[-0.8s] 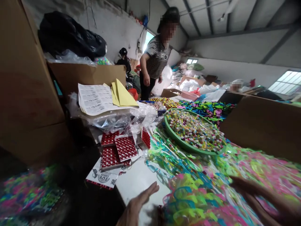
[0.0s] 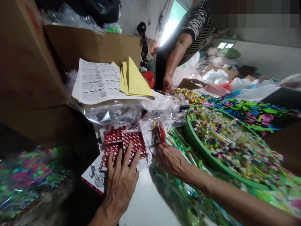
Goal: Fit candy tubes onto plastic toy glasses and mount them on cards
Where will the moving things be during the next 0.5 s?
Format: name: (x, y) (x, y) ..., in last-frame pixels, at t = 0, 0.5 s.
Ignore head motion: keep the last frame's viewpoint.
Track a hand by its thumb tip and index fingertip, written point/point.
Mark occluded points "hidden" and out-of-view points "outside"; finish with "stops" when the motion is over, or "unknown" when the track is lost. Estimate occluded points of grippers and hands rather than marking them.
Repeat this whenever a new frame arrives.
right hand: (159, 154)/(159, 154) (167, 153)/(168, 159)

